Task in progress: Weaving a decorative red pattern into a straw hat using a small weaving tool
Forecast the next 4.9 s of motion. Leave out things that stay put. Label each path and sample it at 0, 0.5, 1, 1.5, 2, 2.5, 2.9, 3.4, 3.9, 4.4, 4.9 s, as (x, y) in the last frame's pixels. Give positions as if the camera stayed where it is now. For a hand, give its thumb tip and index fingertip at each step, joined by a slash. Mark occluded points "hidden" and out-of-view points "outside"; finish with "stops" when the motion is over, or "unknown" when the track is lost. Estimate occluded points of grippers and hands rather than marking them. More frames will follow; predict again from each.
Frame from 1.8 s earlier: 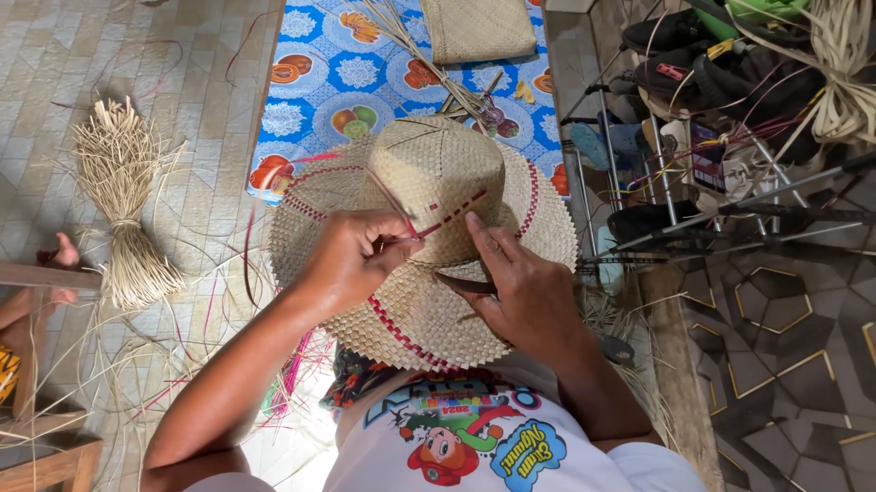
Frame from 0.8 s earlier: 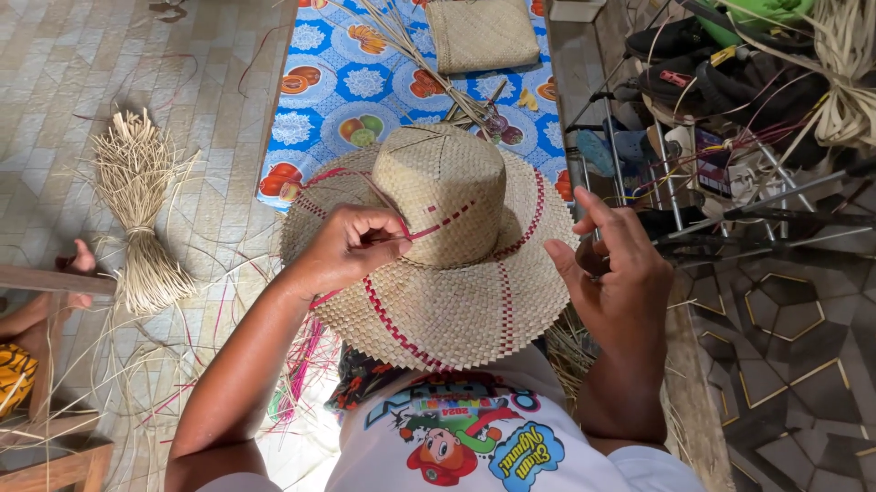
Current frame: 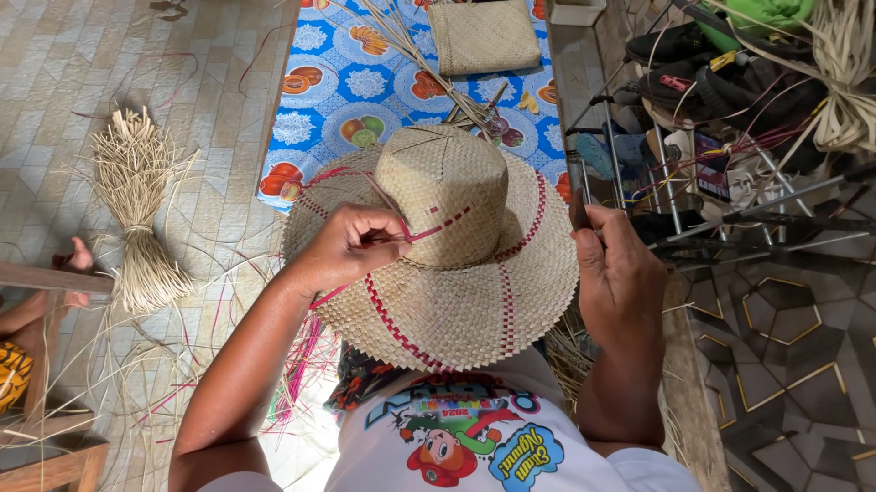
small dark pointed weaving tool: (579, 213) (526, 228) (469, 248) (467, 245) (462, 240) (459, 238) (472, 217) (493, 184) (576, 202) (585, 200) (597, 197)
long red straw strip: (405, 235) (405, 239) (424, 212) (427, 208) (429, 208) (427, 220) (416, 195) (423, 206) (204, 159) (492, 174) (514, 173)
left hand: (404, 252)/(398, 259) (403, 256)/(400, 262) (438, 243)/(428, 238) (434, 246)/(431, 236) (427, 249)/(426, 242) (422, 247)/(415, 246) (443, 224)/(422, 219) (453, 228)/(438, 224) (194, 115)/(156, 118) (395, 154)/(438, 128) (492, 179)/(475, 188)
right hand: (592, 231)/(576, 217) (537, 241)/(518, 233) (495, 266)/(466, 228) (497, 269)/(466, 228) (497, 269)/(467, 228) (501, 272)/(468, 226) (507, 236)/(482, 204) (449, 214)/(454, 218) (570, 204)/(578, 209) (556, 194)/(548, 196) (554, 154)/(547, 143)

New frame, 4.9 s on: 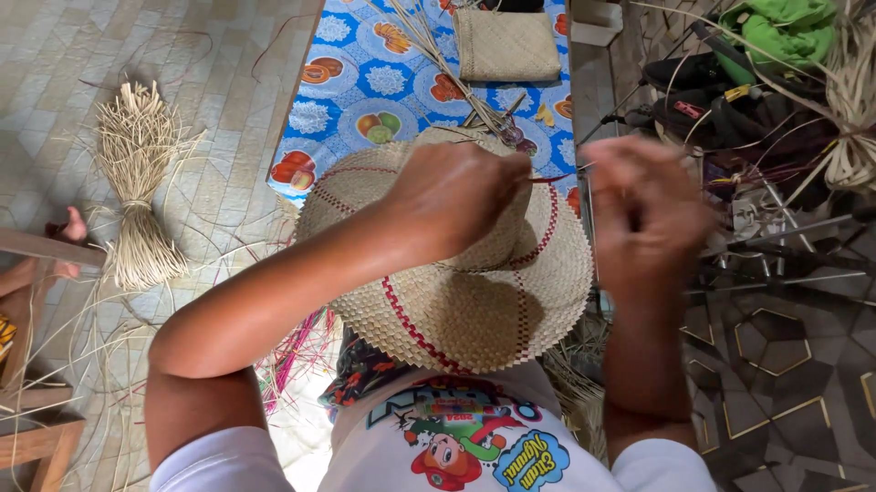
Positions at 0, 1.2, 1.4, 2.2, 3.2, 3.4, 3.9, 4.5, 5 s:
small dark pointed weaving tool: (632, 208) (610, 213) (597, 214) (602, 186) (586, 161) (588, 188) (555, 189) (516, 190) (517, 191)
long red straw strip: (550, 178) (557, 206) (549, 205) (544, 201) (526, 197) (533, 208) (537, 201) (491, 213) (445, 232)
left hand: (526, 181)/(507, 188) (457, 234)/(481, 218) (460, 234)/(480, 217) (461, 238)/(474, 225) (461, 233)/(472, 224) (455, 236)/(466, 229) (456, 238)/(452, 233) (457, 239)/(452, 238) (342, 285)/(337, 309)
right hand: (593, 162)/(590, 150) (570, 202)/(584, 211) (567, 200)/(578, 209) (555, 194)/(573, 199) (545, 191)/(557, 195) (549, 202)/(568, 217) (551, 193)/(564, 198) (507, 197)/(507, 199) (512, 195)/(512, 197)

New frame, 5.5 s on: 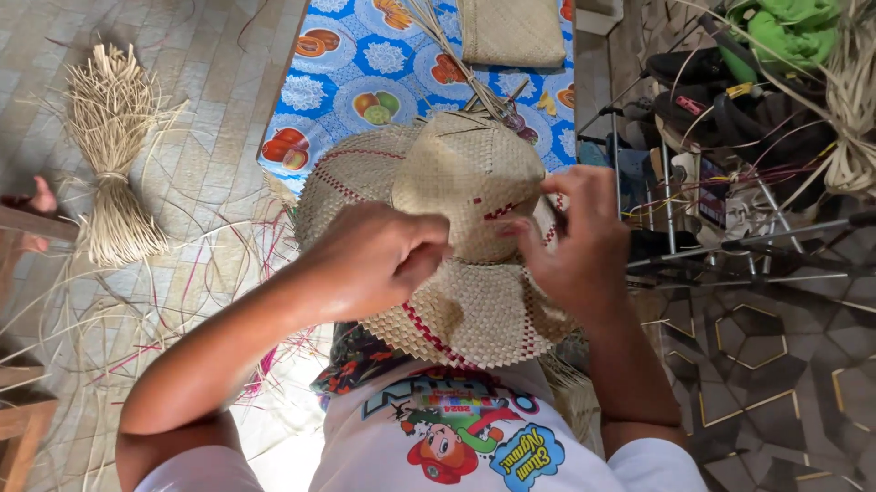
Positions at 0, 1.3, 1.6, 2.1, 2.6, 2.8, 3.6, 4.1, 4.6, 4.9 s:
small dark pointed weaving tool: hidden (554, 267) (576, 217) (510, 213) (509, 208) (511, 202) (507, 195) (516, 194) stops
long red straw strip: (501, 210) (516, 230) (516, 219) (488, 214) (458, 226) (442, 228) (445, 229) (451, 224) (453, 227) (431, 238)
left hand: (429, 244)/(449, 254) (458, 234)/(438, 224) (458, 233)/(438, 224) (449, 232)/(447, 236) (424, 237)/(432, 238) (389, 240)/(395, 249) (198, 252)/(196, 250) (439, 237)/(426, 223) (438, 245)/(438, 235) (371, 260)/(384, 269)
right hand: (515, 217)/(541, 188) (538, 238)/(550, 259) (531, 210)/(553, 221) (498, 218)/(501, 220) (480, 228)/(508, 198) (480, 220)/(513, 196) (480, 227)/(512, 188) stops

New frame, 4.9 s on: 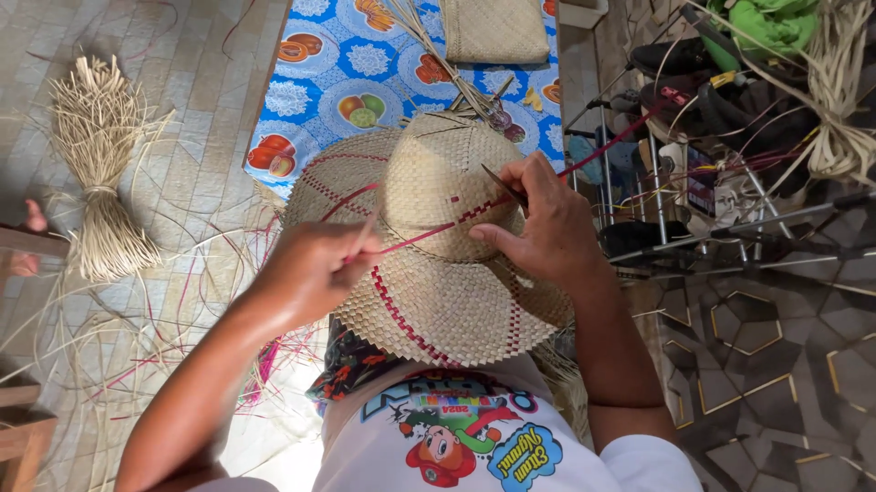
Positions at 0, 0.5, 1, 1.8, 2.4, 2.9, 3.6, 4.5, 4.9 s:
small dark pointed weaving tool: (505, 186) (505, 179) (515, 188) (518, 186) (503, 260) hidden hidden hidden hidden
long red straw strip: (418, 238) (422, 238) (435, 208) (397, 252) (435, 189) (422, 183) (414, 184) stops
left hand: (358, 262)/(371, 270) (346, 239)/(344, 230) (426, 239)/(425, 242) (329, 291)/(321, 271) (436, 237)/(429, 237) (423, 234)/(420, 239) (418, 235)/(414, 245) stops
right hand: (467, 229)/(501, 182) (455, 234)/(504, 178) (499, 194)/(498, 195) (518, 198)/(510, 192) (491, 260)/(492, 250) (470, 247)/(479, 233) stops

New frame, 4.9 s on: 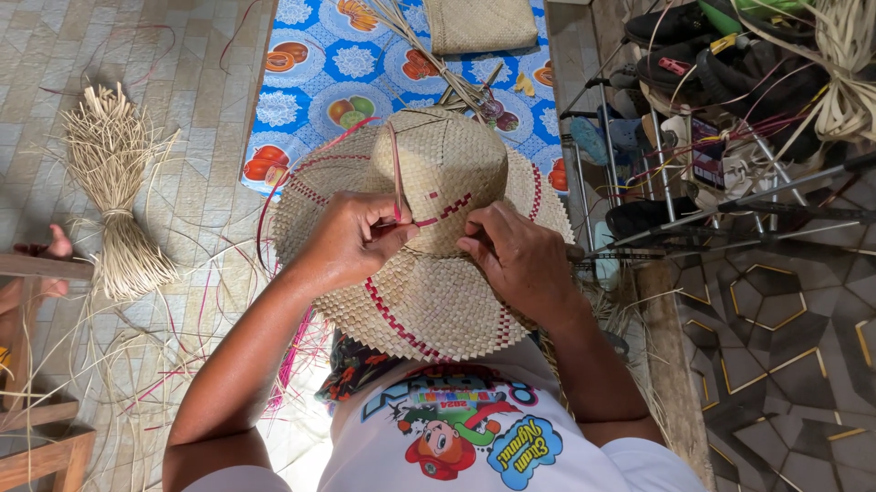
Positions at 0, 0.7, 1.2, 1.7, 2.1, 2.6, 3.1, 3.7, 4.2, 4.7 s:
small dark pointed weaving tool: hidden (490, 231) (473, 235) (470, 232) (564, 203) (742, 146) (517, 286) (609, 208) (597, 221) (612, 145)
long red straw strip: (397, 184) (422, 184) (440, 173) (449, 173) (442, 160) (556, 163) (464, 274) (514, 202) (504, 202) (510, 168)
left hand: (407, 235)/(405, 246) (428, 239)/(421, 229) (439, 241)/(431, 227) (433, 240)/(432, 231) (436, 227)/(411, 189) (402, 223)/(396, 209) (455, 283)/(443, 297) (409, 232)/(426, 207) (419, 226)/(433, 209) (412, 302)/(412, 290)
right hand: (460, 239)/(470, 228) (502, 246)/(489, 219) (492, 250)/(477, 226) (496, 256)/(476, 226) (516, 245)/(500, 213) (655, 127)/(681, 124) (471, 276)/(467, 272) (534, 203)/(561, 211) (533, 203)/(552, 211) (541, 150)/(551, 172)

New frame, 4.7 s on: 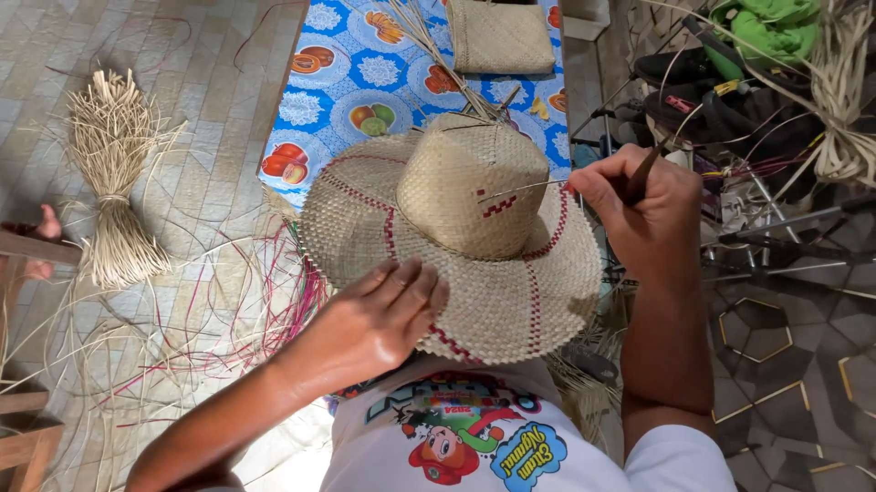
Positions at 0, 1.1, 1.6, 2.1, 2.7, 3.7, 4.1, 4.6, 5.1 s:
small dark pointed weaving tool: (642, 172) (616, 211) (585, 198) (574, 187) (587, 161) (526, 182) (523, 184) (515, 180) (527, 185)
long red straw strip: (541, 184) (553, 208) (535, 201) (535, 196) (531, 191) (489, 209) (492, 200) (438, 216) (456, 218)
left hand: (434, 305)/(434, 293) (461, 262)/(459, 250) (460, 219)/(475, 199) (458, 220)/(481, 199) (462, 219)/(474, 207) (475, 219)/(451, 204) (455, 214)/(445, 225) (349, 238)/(365, 254) (416, 229)/(425, 233)
right hand: (573, 170)/(580, 192) (574, 223)/(588, 229) (566, 206)/(600, 217) (565, 203)/(594, 207) (559, 181)/(591, 198) (502, 201)/(526, 201) (506, 195)/(510, 189) (497, 199)/(509, 188) (508, 207)/(517, 205)

